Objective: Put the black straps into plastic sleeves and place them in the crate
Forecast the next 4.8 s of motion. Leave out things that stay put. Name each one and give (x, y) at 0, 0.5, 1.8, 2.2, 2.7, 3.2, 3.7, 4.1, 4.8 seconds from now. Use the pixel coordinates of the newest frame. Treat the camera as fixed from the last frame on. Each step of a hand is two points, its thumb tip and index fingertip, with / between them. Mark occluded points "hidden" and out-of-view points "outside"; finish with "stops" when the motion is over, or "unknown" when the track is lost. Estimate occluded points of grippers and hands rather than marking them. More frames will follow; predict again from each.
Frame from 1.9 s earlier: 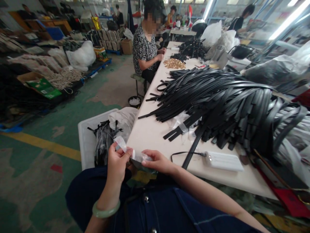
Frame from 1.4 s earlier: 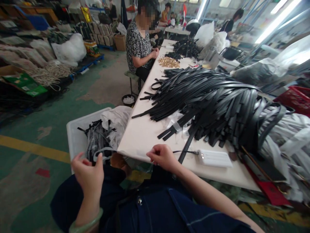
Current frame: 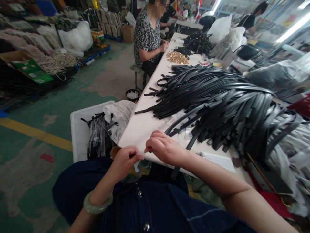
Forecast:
clear plastic sleeve: (138, 165) (136, 171) (138, 166) (132, 164) (131, 163) (134, 163) (138, 162) hidden hidden
black strap: (177, 123) (169, 124) (178, 124) (180, 126) (181, 126) (183, 127) (180, 127) (179, 131) (163, 145)
left hand: (144, 155)/(137, 163) (145, 162)/(140, 167) (143, 154)/(140, 160) (138, 154)/(136, 159) (137, 153)/(136, 158) (139, 153)/(138, 156) (144, 154)/(143, 157) (144, 155)/(142, 159) (153, 153)/(151, 156)
right hand: (148, 150)/(149, 152) (144, 151)/(145, 152) (157, 143)/(156, 141) (160, 139)/(159, 139) (161, 140)/(161, 141) (163, 142)/(163, 143) (158, 143)/(158, 144) (154, 148)/(154, 145) (164, 145)/(166, 146)

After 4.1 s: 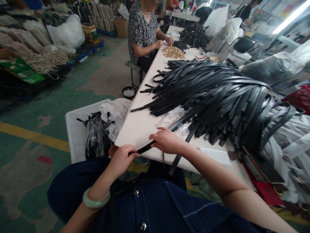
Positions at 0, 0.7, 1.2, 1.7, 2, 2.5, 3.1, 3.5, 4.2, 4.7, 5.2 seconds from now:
clear plastic sleeve: hidden hidden hidden hidden hidden (163, 152) (124, 156) (120, 170) (87, 159) (70, 154) (73, 143)
black strap: (173, 127) (158, 142) (152, 147) (153, 144) (152, 139) (163, 151) (127, 153) (124, 170) (90, 159) (70, 154) (73, 143)
left hand: (140, 153)/(138, 158) (150, 150)/(148, 154) (152, 151)/(151, 153) (152, 150)/(149, 154) (152, 147)/(149, 152) (137, 183)/(142, 178) (110, 159)/(110, 159) (113, 170)/(114, 172) (82, 175)/(86, 175) unknown
right hand: (150, 146)/(150, 143) (160, 142)/(162, 143) (160, 145)/(162, 147) (156, 143)/(161, 144) (163, 132)/(158, 124) (218, 88)/(217, 110) (130, 157)/(131, 160) (127, 168)/(123, 170) (99, 158)/(101, 162) (62, 118)/(70, 127) unknown

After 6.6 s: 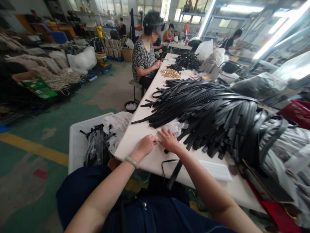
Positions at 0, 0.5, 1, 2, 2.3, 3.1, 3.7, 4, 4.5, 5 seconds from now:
clear plastic sleeve: (158, 137) (134, 153) (79, 190) (126, 168) (128, 165) (110, 166) (98, 167) (104, 153) (132, 162) (133, 163)
black strap: (183, 135) (183, 135) (183, 135) (181, 130) (175, 135) (173, 139) (170, 140) (152, 153) (148, 157) (148, 159)
right hand: (159, 141)/(158, 132) (160, 133)/(160, 127) (162, 136)/(162, 132) (163, 143)/(161, 143) (150, 156)/(150, 158) (147, 162)/(152, 162) (145, 164)/(151, 163) (147, 158)/(152, 159) (157, 153)/(163, 157) (155, 157)/(158, 159)

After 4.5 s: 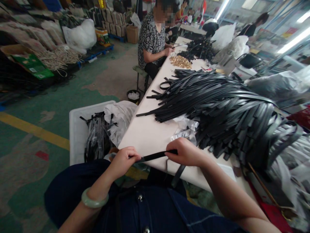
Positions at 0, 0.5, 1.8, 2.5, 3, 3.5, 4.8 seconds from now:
clear plastic sleeve: (140, 160) (141, 161) (172, 136) (142, 156) (150, 156) (147, 163) (79, 164)
black strap: (157, 155) (157, 159) (172, 136) (142, 158) (150, 158) (145, 164) (74, 166)
right hand: (168, 153)/(174, 158) (165, 157)/(168, 159) (252, 107)/(226, 121) (157, 148)/(157, 147) (161, 152)/(160, 152) (150, 166)/(153, 167) (103, 118)/(107, 124)

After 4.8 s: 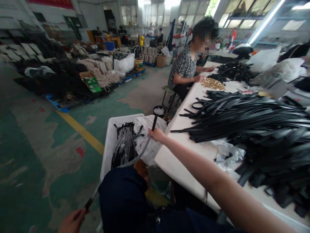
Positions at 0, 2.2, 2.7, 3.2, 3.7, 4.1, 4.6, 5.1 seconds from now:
clear plastic sleeve: hidden (157, 195) (175, 177) (168, 173) (166, 171) (159, 173) (152, 176) (158, 173)
black strap: (189, 130) (189, 130) (189, 130) (201, 129) (227, 138) (222, 152) (219, 154) (217, 156)
right hand: (149, 128)/(149, 133) (190, 185)/(182, 162) (184, 186)/(179, 182) (184, 133)/(182, 133) (195, 177)/(198, 178) (190, 180)/(193, 181) (201, 182)/(204, 180) (205, 184)/(210, 181)

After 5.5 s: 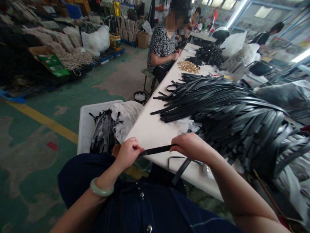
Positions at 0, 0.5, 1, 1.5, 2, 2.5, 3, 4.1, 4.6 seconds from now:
clear plastic sleeve: (143, 153) (143, 158) (143, 163) (144, 141) (138, 155) (86, 129) (94, 122) hidden hidden
black strap: (159, 150) (156, 150) (154, 150) (144, 142) (137, 155) (85, 129) (94, 122) hidden hidden
left hand: (149, 148)/(147, 153) (156, 149)/(152, 154) (156, 144)/(159, 143) (135, 153)/(131, 158) (134, 160)/(132, 167) unknown
right hand: (163, 149)/(170, 148) (162, 151)/(168, 151) (161, 130)/(149, 135) (169, 131)/(165, 128) (142, 150)/(145, 152) (120, 110)/(120, 113) unknown

